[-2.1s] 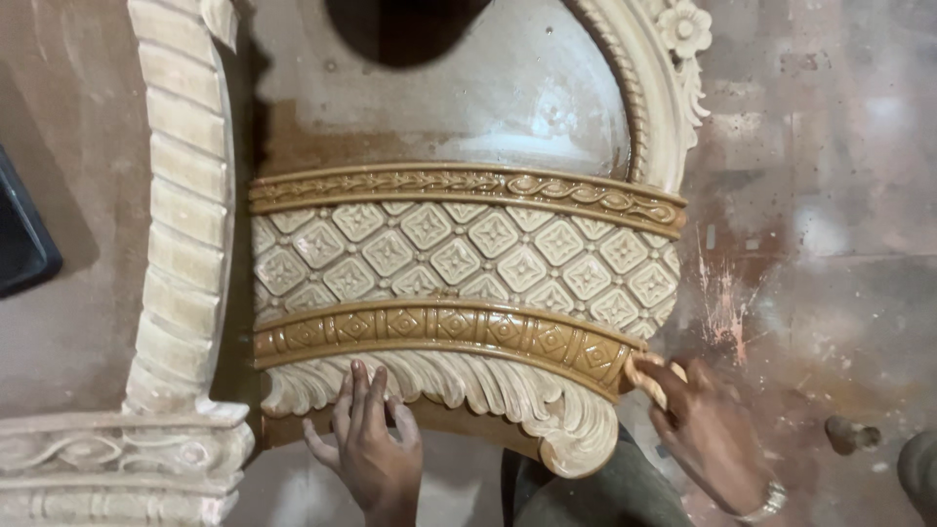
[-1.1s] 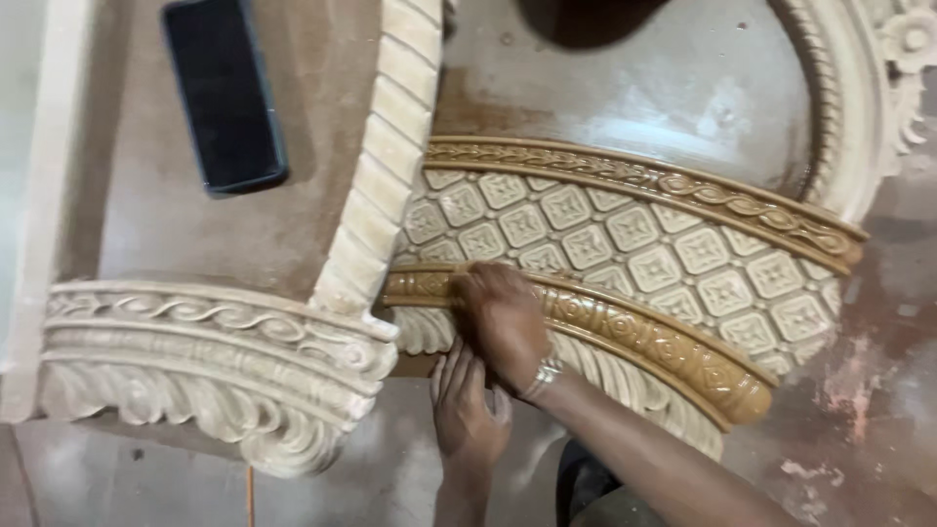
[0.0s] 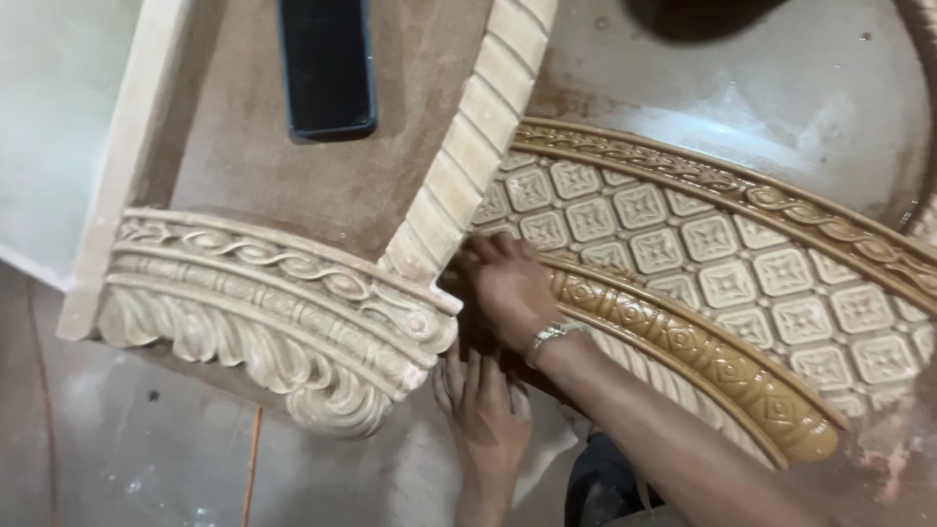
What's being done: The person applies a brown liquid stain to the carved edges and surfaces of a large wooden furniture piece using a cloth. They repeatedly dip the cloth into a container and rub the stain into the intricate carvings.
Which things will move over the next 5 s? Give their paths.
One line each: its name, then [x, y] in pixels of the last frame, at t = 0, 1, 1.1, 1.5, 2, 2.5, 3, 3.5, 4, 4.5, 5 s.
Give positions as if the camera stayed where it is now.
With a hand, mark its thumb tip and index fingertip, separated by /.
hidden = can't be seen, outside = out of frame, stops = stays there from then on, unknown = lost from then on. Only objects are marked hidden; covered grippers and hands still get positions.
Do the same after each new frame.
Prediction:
orange staining cloth: hidden [494, 263] [537, 284] [712, 369] [556, 318] [537, 266] [742, 374] [792, 460] outside outside outside
left hand: [510, 380]/[493, 346] [516, 379]/[497, 340] [515, 377]/[492, 334] [516, 371]/[496, 342] [526, 368]/[492, 337] [569, 378]/[527, 325] [578, 383]/[551, 332] [573, 387]/[547, 331] [633, 376]/[606, 324] [677, 273]/[643, 227] [738, 203]/[690, 186]
right hand: [461, 282]/[457, 256] [485, 297]/[481, 268] [461, 296]/[451, 271] [726, 415]/[684, 360] [554, 337]/[549, 282] [555, 310]/[543, 262] [738, 411]/[718, 380] [792, 505]/[777, 453] outside/[934, 416] outside outside

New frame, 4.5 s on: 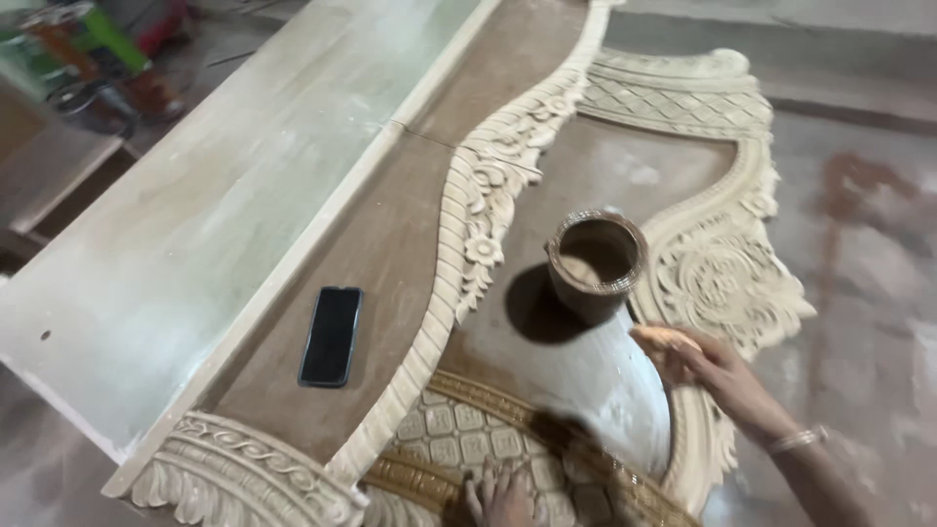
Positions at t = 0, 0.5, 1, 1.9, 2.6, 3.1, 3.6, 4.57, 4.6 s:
orange staining cloth: [663, 341] [567, 268] [586, 283] [614, 375] hidden hidden hidden hidden hidden
left hand: [538, 505]/[521, 463] [573, 457]/[551, 438] [568, 475]/[545, 450] outside/[439, 491] [432, 517]/[403, 493] outside outside/[400, 502] stops
right hand: [678, 341]/[666, 328] [577, 277]/[571, 275] [581, 289]/[588, 289] [597, 371]/[581, 360] [453, 458]/[452, 456] [446, 466]/[447, 471] [429, 444]/[432, 448] stops

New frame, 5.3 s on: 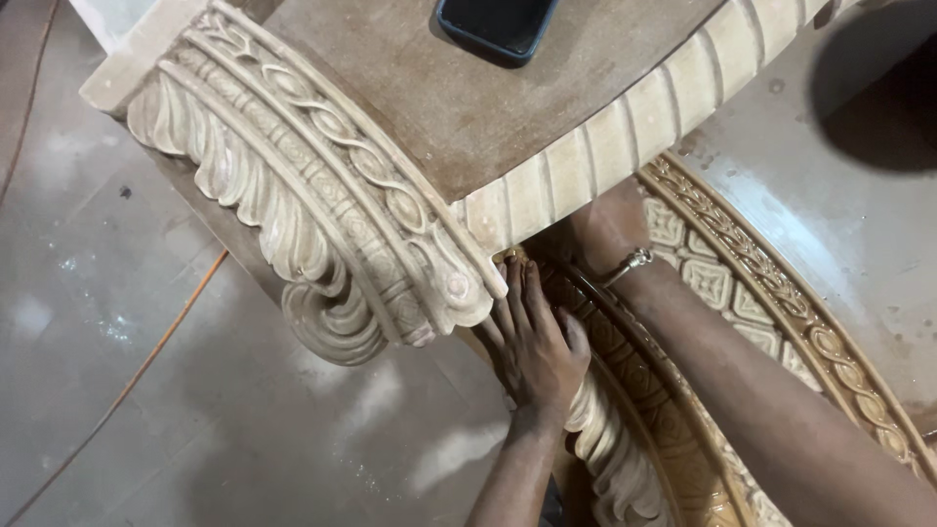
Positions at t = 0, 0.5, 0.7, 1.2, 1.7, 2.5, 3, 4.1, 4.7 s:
right hand: [598, 170]/[597, 180] [592, 187]/[593, 185] [614, 165]/[615, 170] [598, 194]/[599, 198] [628, 214]/[639, 219] [648, 247]/[647, 248] [627, 275]/[583, 237] [590, 261]/[560, 251] [590, 198]/[586, 205]

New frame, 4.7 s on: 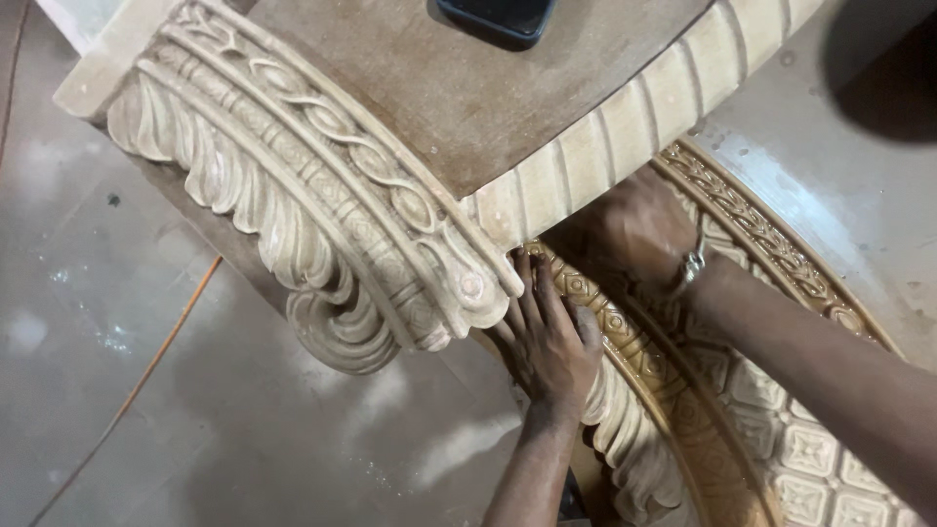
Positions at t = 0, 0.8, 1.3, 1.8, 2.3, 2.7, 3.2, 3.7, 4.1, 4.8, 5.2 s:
orange staining cloth: hidden hidden hidden hidden [667, 177] [648, 180] [652, 190] [658, 237] [646, 268] [616, 227] [650, 212]
right hand: [595, 182]/[592, 189] [621, 189]/[620, 172] [616, 178]/[617, 176] [640, 198]/[641, 201] [662, 223]/[635, 175] [665, 217]/[644, 181] [662, 223]/[640, 191] [693, 244]/[649, 211] [651, 283]/[633, 239] [652, 225]/[624, 201] [682, 240]/[639, 202]

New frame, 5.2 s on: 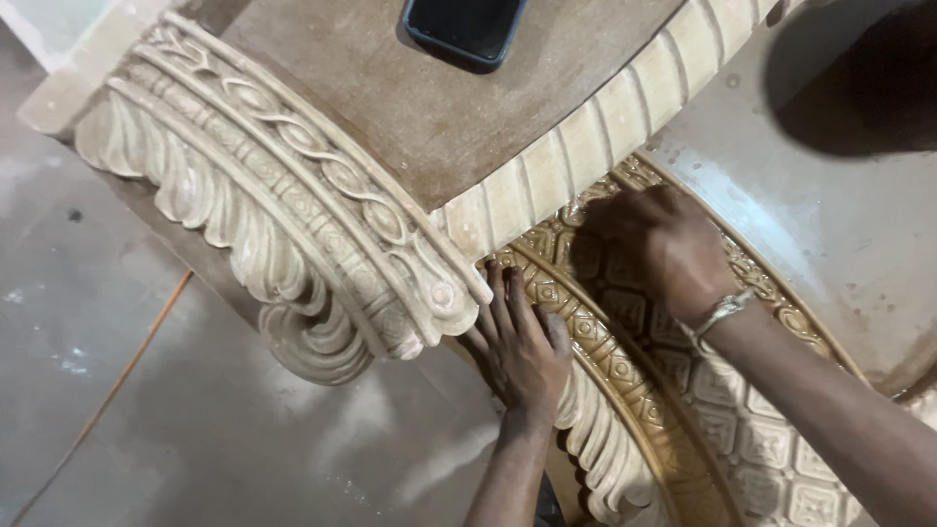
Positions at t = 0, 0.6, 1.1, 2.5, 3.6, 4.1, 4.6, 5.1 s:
orange staining cloth: [612, 222] [551, 241] [571, 222] [588, 278] [621, 229] [570, 257] [612, 237] [565, 255]
right hand: [641, 249]/[601, 214] [594, 244]/[560, 223] [579, 252]/[550, 224] [609, 278]/[579, 251] [625, 256]/[604, 230] [593, 259]/[568, 242] [608, 260]/[578, 232] [594, 271]/[566, 239]

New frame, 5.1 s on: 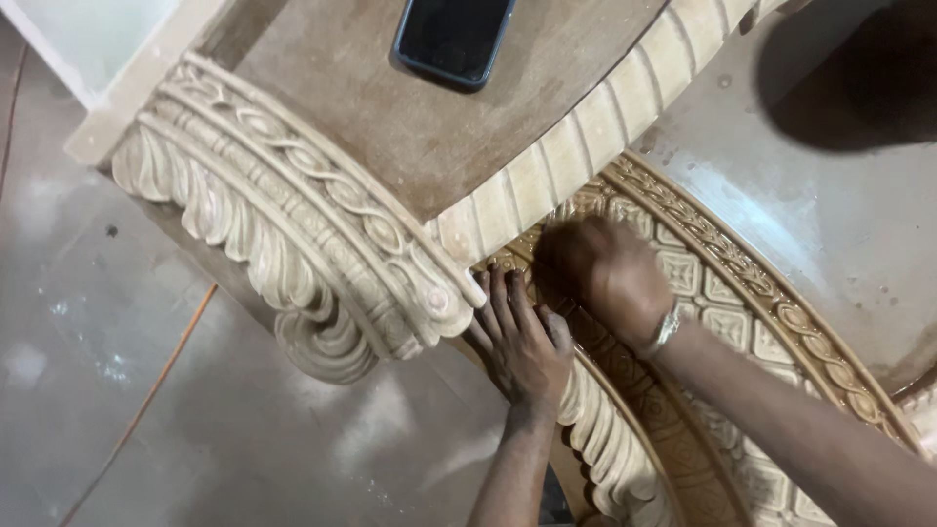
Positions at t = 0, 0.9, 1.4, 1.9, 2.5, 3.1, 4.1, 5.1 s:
orange staining cloth: [568, 256] outside outside outside outside [626, 288] [588, 265] [643, 328]
right hand: [597, 270]/[568, 240] outside outside outside outside [660, 286]/[623, 253] [614, 271]/[567, 263] [661, 336]/[633, 326]

